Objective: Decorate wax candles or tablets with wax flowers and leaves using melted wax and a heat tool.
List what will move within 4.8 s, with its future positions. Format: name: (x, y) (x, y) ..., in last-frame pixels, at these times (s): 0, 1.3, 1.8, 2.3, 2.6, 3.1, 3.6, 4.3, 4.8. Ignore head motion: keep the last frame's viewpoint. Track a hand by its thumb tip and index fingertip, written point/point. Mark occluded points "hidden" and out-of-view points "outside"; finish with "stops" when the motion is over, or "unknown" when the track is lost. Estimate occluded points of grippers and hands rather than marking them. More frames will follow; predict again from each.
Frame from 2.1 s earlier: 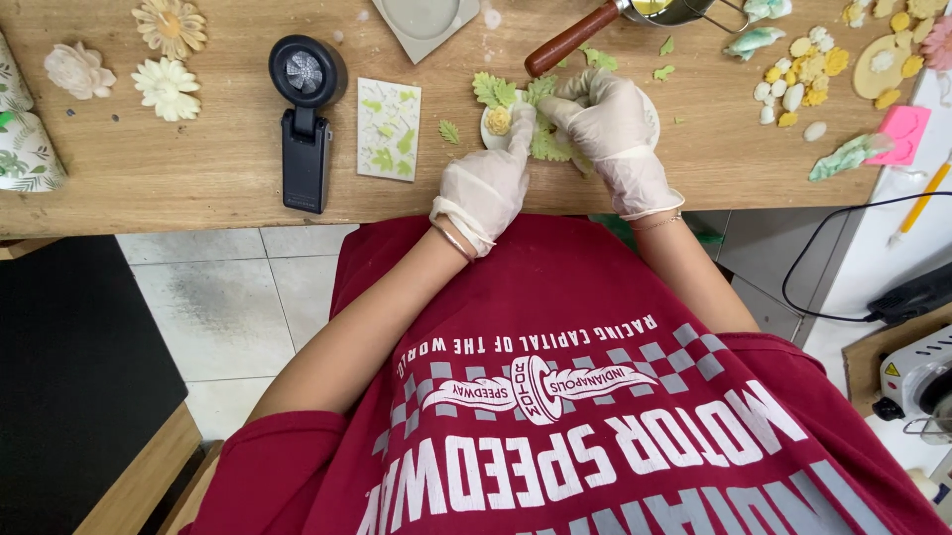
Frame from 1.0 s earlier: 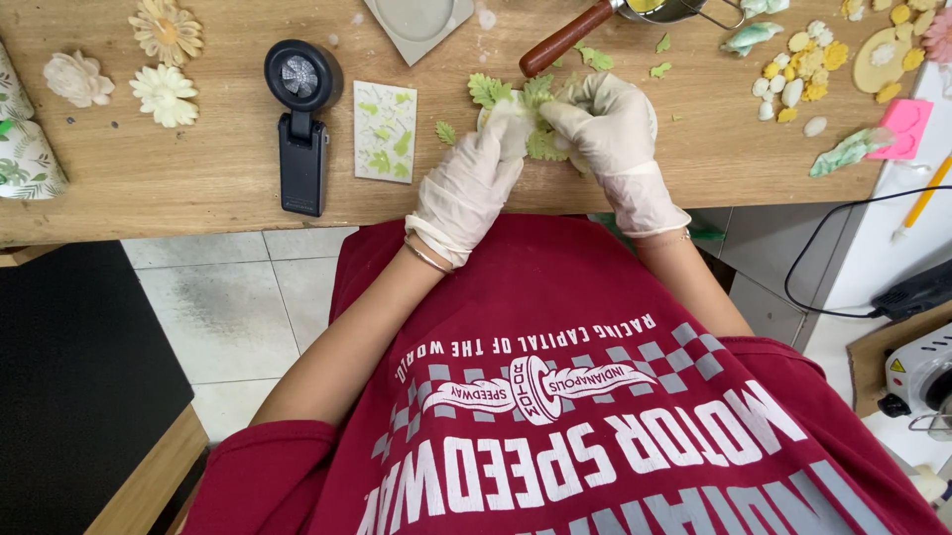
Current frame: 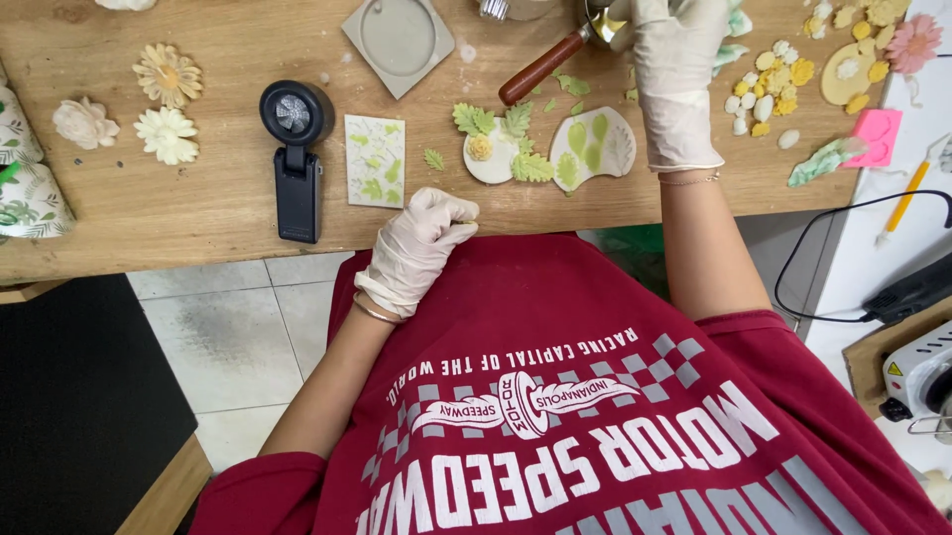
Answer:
metal spoon with wire handle: (625, 27) (594, 127) (562, 137) (587, 131) (665, 23) (659, 30) stops
small green wax leaf: hidden (464, 210) (464, 212) (463, 208) (465, 200) (512, 196) (529, 143) (519, 142) (521, 145)
left hand: (472, 227)/(469, 213) (461, 218)/(455, 203) (460, 220)/(456, 207) (461, 218)/(455, 204) (464, 209)/(463, 188) (501, 203)/(502, 170) (469, 195)/(464, 159) (490, 198)/(503, 141) (495, 190)/(509, 136)
right hand: outside (647, 125)/(629, 113) (581, 144)/(574, 133) (633, 130)/(617, 116) (735, 11)/(709, 19) (533, 185)/(539, 150) (536, 132)/(546, 133) (520, 136)/(537, 132) (520, 137)/(541, 138)

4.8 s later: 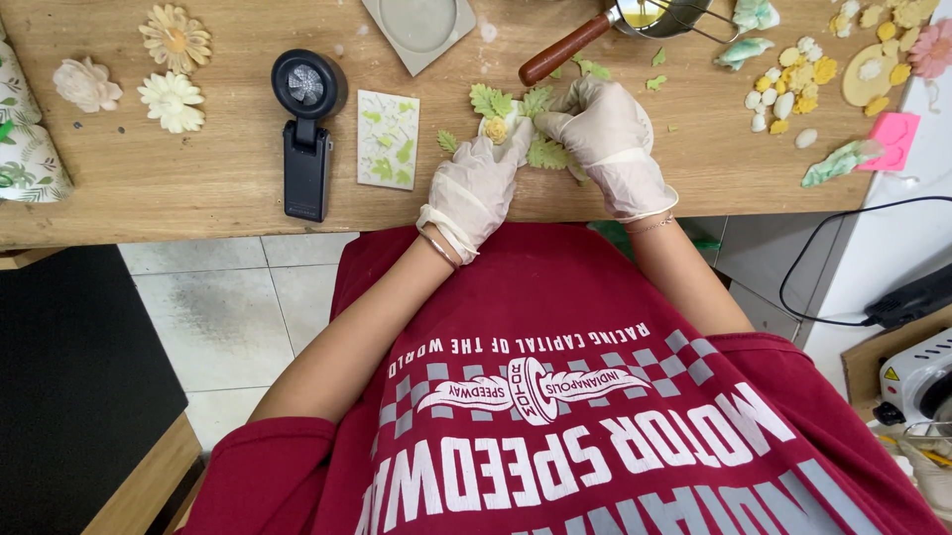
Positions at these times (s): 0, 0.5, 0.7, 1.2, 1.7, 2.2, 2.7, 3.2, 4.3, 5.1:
small green wax leaf: (538, 129) (538, 129) (539, 129) (572, 94) (546, 130) (539, 126) (534, 124) (535, 123) (557, 117) hidden
right hand: (538, 121)/(559, 124) (539, 121)/(558, 121) (539, 122)/(558, 122) (579, 97)/(584, 108) (551, 124)/(559, 119) (537, 113)/(555, 121) (536, 116)/(557, 120) (537, 117)/(558, 118) (561, 111)/(568, 117) (551, 117)/(563, 129)

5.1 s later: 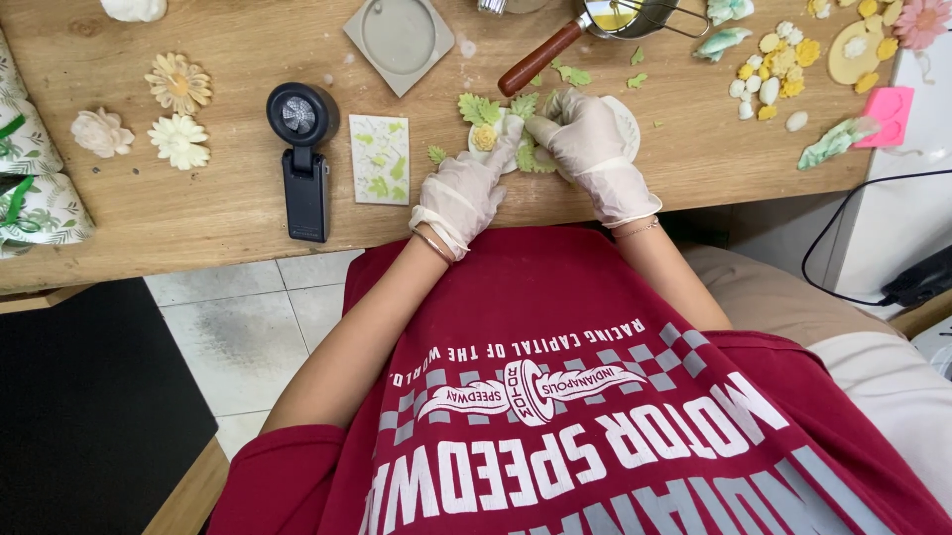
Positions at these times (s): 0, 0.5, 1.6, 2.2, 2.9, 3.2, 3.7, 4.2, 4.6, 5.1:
small green wax leaf: hidden hidden hidden (614, 117) (607, 120) (597, 116) (578, 109) (569, 114) stops
left hand: (502, 194)/(519, 120) (501, 195)/(513, 124) (425, 222)/(413, 195) (497, 166)/(482, 145) (553, 108)/(539, 97) (549, 103)/(537, 100) (535, 109)/(526, 107) (502, 144)/(493, 134) (499, 149)/(491, 134) (501, 154)/(491, 138)
right hand: (529, 123)/(542, 133) (532, 119)/(548, 124) (561, 138)/(571, 127) (611, 126)/(624, 119) (609, 127)/(617, 114) (603, 126)/(606, 118) (583, 112)/(586, 101) (572, 124)/(578, 114) stops

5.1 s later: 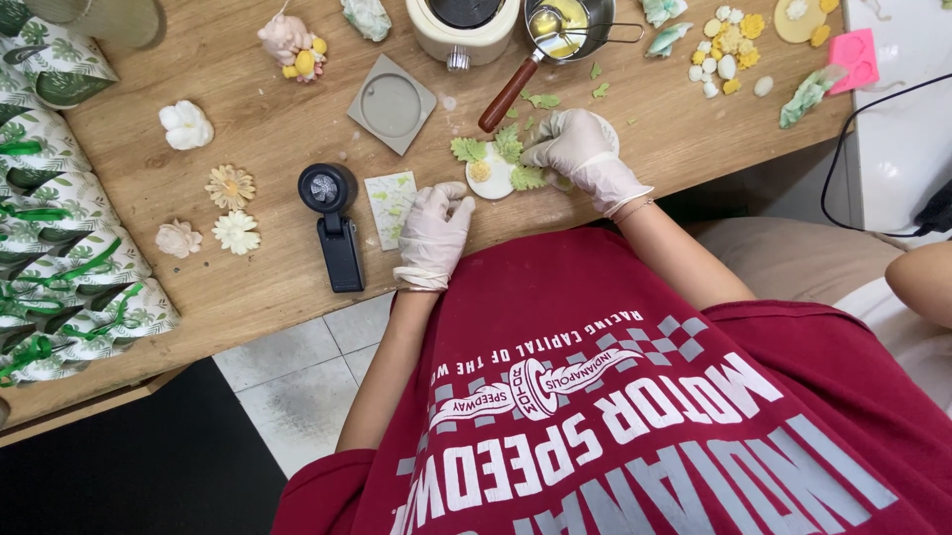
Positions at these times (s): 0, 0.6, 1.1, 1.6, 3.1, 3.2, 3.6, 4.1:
small green wax leaf: (522, 155) (522, 154) (524, 152) (531, 148) (559, 16) (561, 6) (566, 145) (533, 160)
left hand: (472, 203)/(461, 193) (472, 204)/(463, 198) (471, 204)/(462, 198) (471, 204)/(462, 198) (467, 203)/(460, 198) (467, 203)/(459, 198) (475, 205)/(463, 190) (487, 208)/(468, 172)

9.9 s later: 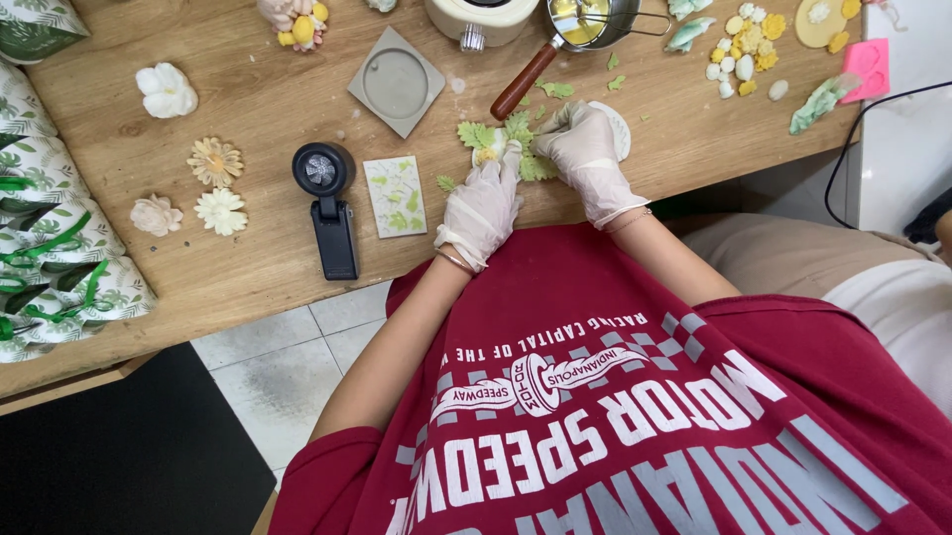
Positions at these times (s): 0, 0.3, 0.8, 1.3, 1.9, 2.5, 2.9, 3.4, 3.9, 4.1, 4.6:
dark handheld mini fan: (329, 208) (329, 208) (329, 208) (329, 208) (330, 206) (282, 215) (397, 203) (446, 186) (463, 181) (469, 178) (472, 186)
left hand: (520, 202)/(512, 146) (520, 202)/(512, 146) (520, 203)/(512, 145) (515, 205)/(510, 149) (380, 215)/(291, 199) (319, 208)/(295, 213) (382, 222)/(429, 194) (484, 214)/(458, 206) (492, 210)/(473, 199) (493, 208)/(476, 197) (498, 205)/(480, 196)
right hand: (534, 144)/(547, 137) (534, 143)/(547, 136) (533, 145)/(547, 138) (542, 138)/(554, 138) (611, 132)/(616, 136) (597, 137)/(597, 143) (587, 139)/(584, 139) (588, 148)/(587, 149) (550, 133)/(551, 133) (552, 134)/(551, 134) (669, 97)/(705, 67)

